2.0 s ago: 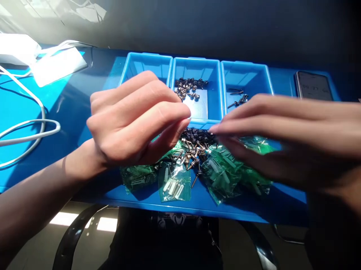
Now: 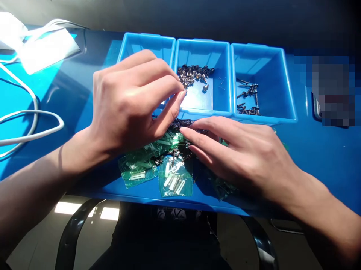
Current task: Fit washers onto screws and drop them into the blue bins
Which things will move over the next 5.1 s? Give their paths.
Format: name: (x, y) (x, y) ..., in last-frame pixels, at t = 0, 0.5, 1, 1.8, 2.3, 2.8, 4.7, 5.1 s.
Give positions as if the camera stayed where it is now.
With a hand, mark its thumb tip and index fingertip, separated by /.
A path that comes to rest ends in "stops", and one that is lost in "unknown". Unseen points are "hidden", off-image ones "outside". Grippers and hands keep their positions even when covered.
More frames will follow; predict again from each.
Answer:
long black screw: hidden (188, 140) (211, 120) (212, 127) (207, 127) (211, 127) hidden hidden
left hand: (175, 105)/(177, 98) (176, 104)/(174, 97) (219, 141)/(222, 73) (196, 131)/(204, 124) (199, 137)/(203, 92) (196, 128)/(183, 110) (176, 126)/(208, 98) (172, 120)/(195, 106)
right hand: (196, 143)/(189, 131) (198, 134)/(192, 138) (216, 121)/(212, 118) (217, 125)/(213, 125) (217, 122)/(211, 126) (196, 162)/(184, 121) (217, 143)/(205, 129) (207, 143)/(194, 140)

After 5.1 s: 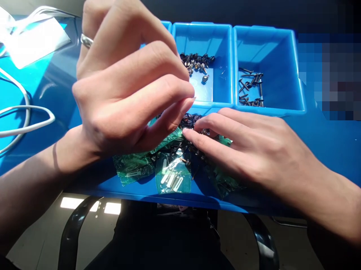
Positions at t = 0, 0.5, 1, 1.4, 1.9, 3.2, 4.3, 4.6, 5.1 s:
silver hex-head screw with washer: hidden (197, 131) (207, 119) (210, 111) (207, 111) (230, 93) (214, 108) (211, 112) (210, 107)
left hand: (170, 112)/(196, 96) (167, 121)/(191, 101) (182, 140)/(206, 106) (182, 141)/(212, 102) (184, 138)/(193, 77) (160, 77)/(165, 63) (184, 112)/(195, 81) (214, 130)/(213, 51) (210, 132)/(209, 54)
right hand: (208, 136)/(194, 134) (211, 127)/(202, 139) (215, 120)/(196, 116) (182, 150)/(174, 106) (205, 116)/(209, 106) (240, 86)/(237, 80) unknown

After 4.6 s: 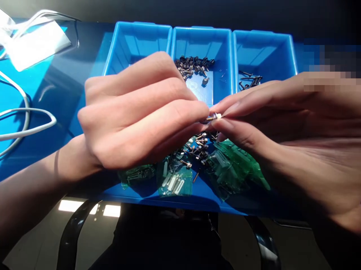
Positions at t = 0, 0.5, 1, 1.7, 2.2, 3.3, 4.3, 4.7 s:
silver hex-head screw with washer: (213, 118) (212, 113) (214, 114) (215, 114) (217, 114) (209, 82) stops
left hand: (217, 137)/(216, 58) (213, 139)/(212, 61) (194, 140)/(204, 109) (191, 150)/(212, 110) (185, 145)/(213, 109) (177, 97)/(185, 82) (177, 103)/(183, 92) (171, 100)/(180, 86)
right hand: (211, 122)/(228, 118) (210, 114)/(219, 107) (209, 117)/(224, 116) (218, 115)/(221, 108) (207, 130)/(208, 109) (268, 148)/(258, 120) (249, 137)/(221, 137) (235, 137)/(218, 140)

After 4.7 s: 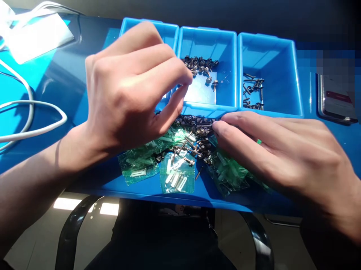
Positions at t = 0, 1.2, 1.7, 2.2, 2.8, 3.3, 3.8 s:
long black screw: hidden (195, 135) (205, 120) (210, 122) (210, 119) (208, 119) (208, 119)
left hand: (174, 97)/(183, 84) (180, 121)/(196, 97) (184, 132)/(212, 108) (178, 152)/(215, 114) (188, 183)/(224, 85) (190, 145)/(219, 109) (186, 139)/(205, 106)
right hand: (235, 135)/(218, 138) (202, 137)/(200, 140) (219, 120)/(204, 122) (209, 120)/(216, 122) (214, 121)/(210, 115) (218, 122)/(209, 113) (223, 120)/(217, 116)

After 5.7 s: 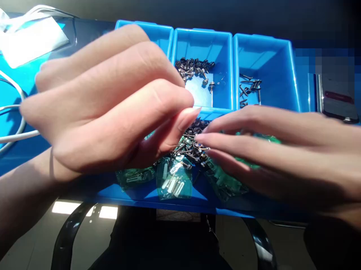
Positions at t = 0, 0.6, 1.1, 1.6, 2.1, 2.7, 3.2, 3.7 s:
long black screw: hidden hidden hidden hidden hidden hidden (193, 132) (199, 128)
left hand: (173, 124)/(179, 104) (187, 160)/(201, 79) (182, 164)/(201, 76) (186, 150)/(195, 84) (171, 134)/(189, 111) (175, 127)/(182, 106) (173, 128)/(189, 106) (179, 139)/(197, 105)

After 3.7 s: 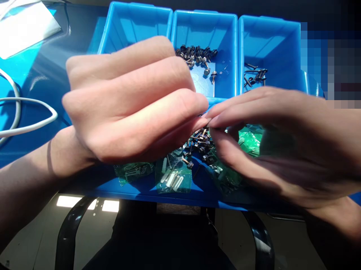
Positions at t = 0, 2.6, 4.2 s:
long black screw: (207, 124) (212, 115) hidden
left hand: (188, 135)/(207, 103) (167, 131)/(207, 98) (138, 222)/(131, 200)
right hand: (196, 136)/(188, 126) (228, 117)/(216, 117) (201, 153)/(205, 156)

